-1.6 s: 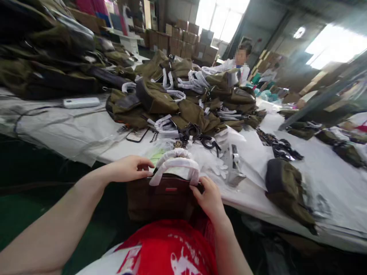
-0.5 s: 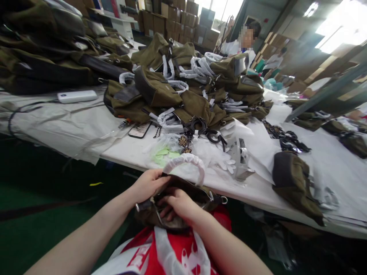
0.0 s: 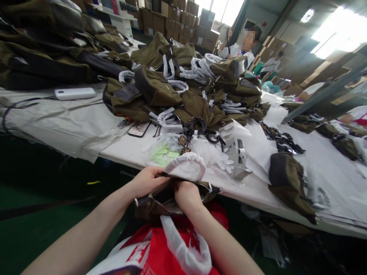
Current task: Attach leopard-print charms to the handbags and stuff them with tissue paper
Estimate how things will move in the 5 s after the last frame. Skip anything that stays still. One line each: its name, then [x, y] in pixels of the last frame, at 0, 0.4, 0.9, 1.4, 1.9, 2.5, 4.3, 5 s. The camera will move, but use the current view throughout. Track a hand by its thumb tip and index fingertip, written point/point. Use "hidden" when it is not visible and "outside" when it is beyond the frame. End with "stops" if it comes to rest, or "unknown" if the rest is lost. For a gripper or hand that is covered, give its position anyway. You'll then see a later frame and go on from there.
olive handbag with white-wrapped handles: [171, 203] [169, 204] [165, 197] [161, 207] [158, 208] [162, 199] [173, 208] [169, 202]
left hand: [173, 180]/[175, 179] [163, 179]/[170, 177] [152, 177]/[163, 174] [145, 191]/[156, 193] [146, 190]/[156, 193] [162, 178]/[163, 180] [170, 182]/[171, 185] [165, 182]/[166, 187]
right hand: [176, 187]/[174, 190] [167, 192]/[163, 188] [158, 199]/[158, 200] [180, 149]/[178, 151] [175, 152]/[173, 155] [161, 191]/[158, 193] [163, 187]/[162, 187] [156, 200]/[153, 200]

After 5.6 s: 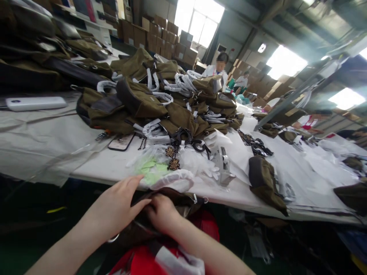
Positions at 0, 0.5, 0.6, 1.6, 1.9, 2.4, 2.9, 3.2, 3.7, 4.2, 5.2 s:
olive handbag with white-wrapped handles: [163, 218] [161, 212] [163, 211] [192, 197] [194, 201] [188, 199] [179, 199] [177, 198] [169, 204] [158, 203] [169, 199]
left hand: [150, 199]/[150, 186] [144, 206]/[152, 197] [147, 205]/[153, 200] [177, 188]/[174, 187] [180, 192]/[177, 190] [174, 191]/[173, 190] [168, 191]/[171, 191] [164, 191]/[168, 189] [166, 195]/[169, 195] [154, 184]/[155, 189] [152, 188]/[155, 190]
right hand: [146, 209]/[140, 208] [153, 204]/[151, 208] [153, 205]/[151, 209] [228, 188]/[225, 186] [223, 188]/[221, 186] [258, 193]/[255, 195] [212, 193]/[211, 195] [209, 185]/[208, 191] [171, 190]/[167, 193] [164, 191]/[161, 201] [158, 191]/[158, 199]

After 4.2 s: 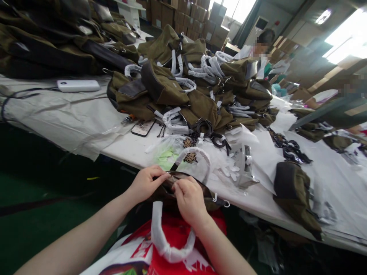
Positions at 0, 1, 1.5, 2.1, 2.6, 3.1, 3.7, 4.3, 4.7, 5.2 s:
olive handbag with white-wrapped handles: [171, 195] [183, 192] [179, 194] [186, 198] [182, 199] [178, 199] [176, 199] [175, 197] [177, 201] [178, 201]
coiled black shoulder strap: [203, 128] [203, 128] [203, 128] [202, 127] [183, 153] [178, 155] stops
left hand: [169, 175]/[169, 180] [166, 178]/[169, 181] [173, 161]/[170, 166] [193, 122]/[193, 125] [176, 170]/[181, 169] [167, 172]/[174, 165] [166, 173]/[174, 163] [162, 166]/[171, 159] [175, 176]/[172, 179] [174, 177]/[178, 179]
right hand: [178, 184]/[175, 193] [172, 182]/[171, 190] [173, 180]/[170, 185] [176, 185]/[175, 190] [180, 180]/[176, 187] [173, 183]/[171, 189] [170, 185]/[167, 190] [175, 185]/[177, 181] [178, 182]/[180, 182] [180, 181]/[181, 181]

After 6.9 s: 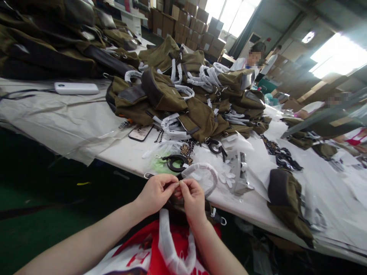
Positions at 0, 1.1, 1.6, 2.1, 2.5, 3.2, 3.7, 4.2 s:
olive handbag with white-wrapped handles: [177, 208] [173, 205] [171, 212] [168, 209] [166, 212] [176, 216] stops
coiled black shoulder strap: [177, 163] [160, 156] [171, 201] [167, 212] [164, 221] hidden hidden hidden
left hand: [177, 185]/[179, 190] [150, 174]/[158, 170] [169, 208]/[172, 215] [161, 211]/[169, 205] [159, 192]/[157, 188] [174, 186]/[170, 191] [161, 197]/[160, 201] [160, 194]/[164, 197]
right hand: [181, 182]/[179, 186] [181, 222]/[179, 221] [174, 223]/[172, 222] [170, 230]/[167, 227] [175, 232]/[177, 233] [161, 216]/[164, 215] [159, 215]/[157, 208] [161, 208]/[157, 215]

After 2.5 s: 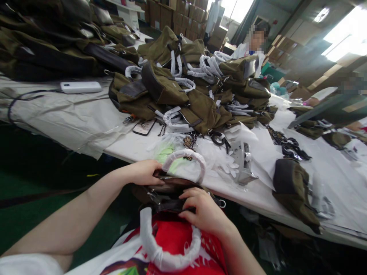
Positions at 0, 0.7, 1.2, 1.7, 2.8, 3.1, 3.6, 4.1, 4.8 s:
olive handbag with white-wrapped handles: [171, 199] [181, 203] [183, 205] [182, 203] [181, 203] [179, 202] stops
left hand: [163, 181]/[161, 178] [178, 175]/[174, 180] [166, 185]/[165, 189] [165, 183]/[169, 185] [165, 179]/[168, 180] [163, 179]/[168, 177] [161, 179]/[167, 175] [172, 191]/[176, 191] [176, 188]/[175, 196]
right hand: [180, 216]/[182, 217] [166, 202]/[170, 201] [165, 202]/[163, 196] [167, 196]/[163, 202] [175, 202]/[172, 202] [177, 200]/[175, 197] [176, 203]/[178, 196] [180, 196]/[178, 190] [180, 197]/[177, 196]

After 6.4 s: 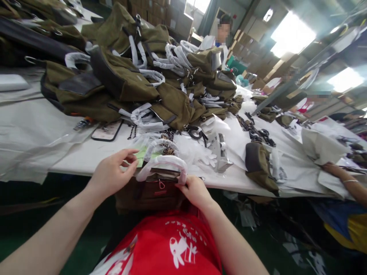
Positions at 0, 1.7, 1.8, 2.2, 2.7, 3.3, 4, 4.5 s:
olive handbag with white-wrapped handles: [154, 195] [163, 195] [164, 196] [155, 195] [159, 193] stops
braided cord charm with metal ring: [132, 131] [132, 131] [132, 131] [132, 131] [128, 125] [172, 189] [190, 188] [193, 189]
right hand: [177, 186]/[176, 187] [173, 185]/[170, 182] [175, 182]/[171, 181] [182, 180]/[187, 163] [190, 190]/[187, 192] [173, 192]/[170, 184] [196, 190]/[190, 185] [201, 190]/[197, 187]

